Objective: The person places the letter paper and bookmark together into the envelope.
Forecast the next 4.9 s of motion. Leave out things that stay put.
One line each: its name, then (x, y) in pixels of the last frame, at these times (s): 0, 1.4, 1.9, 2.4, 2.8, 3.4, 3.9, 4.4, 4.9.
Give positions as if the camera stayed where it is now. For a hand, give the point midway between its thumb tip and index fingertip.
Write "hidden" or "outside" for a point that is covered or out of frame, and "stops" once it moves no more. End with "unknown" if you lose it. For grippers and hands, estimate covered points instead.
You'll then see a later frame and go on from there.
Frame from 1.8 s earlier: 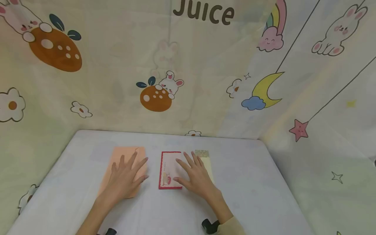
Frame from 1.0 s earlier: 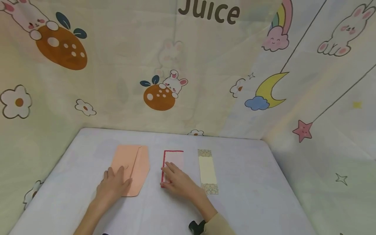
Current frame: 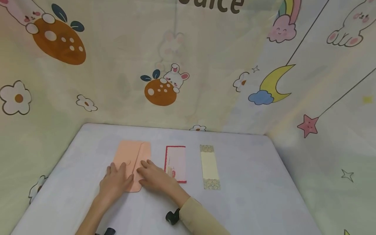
left hand: (128, 172) (133, 184) stops
right hand: (139, 177) (139, 177) (143, 180) (164, 168) (178, 164) (179, 165) (182, 163) (184, 164) (184, 165)

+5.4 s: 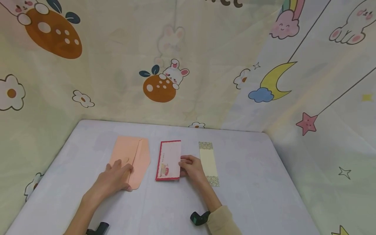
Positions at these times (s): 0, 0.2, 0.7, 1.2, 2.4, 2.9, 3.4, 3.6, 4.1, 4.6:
red-bordered letter paper: (169, 161) (166, 160) (159, 158) (152, 159) (141, 160) (140, 159) (139, 159) (138, 159) (136, 159) (135, 159)
right hand: (180, 161) (178, 161) (170, 160) (163, 159) (151, 160) (148, 159) (145, 159) (144, 159) (141, 161) (137, 160)

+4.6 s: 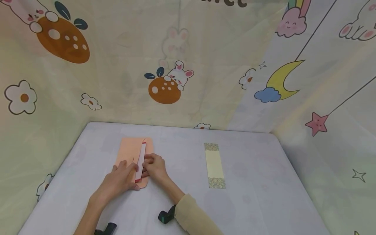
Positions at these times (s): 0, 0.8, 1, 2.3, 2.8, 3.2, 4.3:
right hand: (143, 162) (140, 162) (139, 162) (159, 163) (174, 165) (186, 168) (216, 167)

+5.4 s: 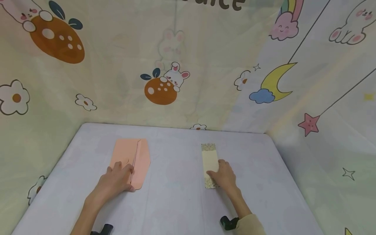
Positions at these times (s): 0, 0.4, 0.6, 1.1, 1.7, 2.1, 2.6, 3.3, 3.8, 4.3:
cream bookmark with patterned ends: (210, 165) (211, 165) (211, 166) (207, 165) (198, 165) (191, 165) (185, 165) (175, 164) (168, 165) (162, 164)
right hand: (216, 168) (219, 167) (219, 168) (214, 169) (205, 170) (199, 169) (193, 169) (183, 168) (176, 168) (169, 168)

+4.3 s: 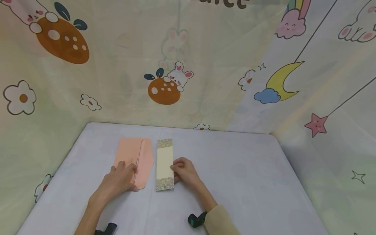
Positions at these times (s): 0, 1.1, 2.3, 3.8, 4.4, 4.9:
cream bookmark with patterned ends: (165, 164) (154, 163) (145, 162) (144, 162) stops
right hand: (172, 168) (161, 165) (152, 165) (149, 165) (146, 166) (144, 167)

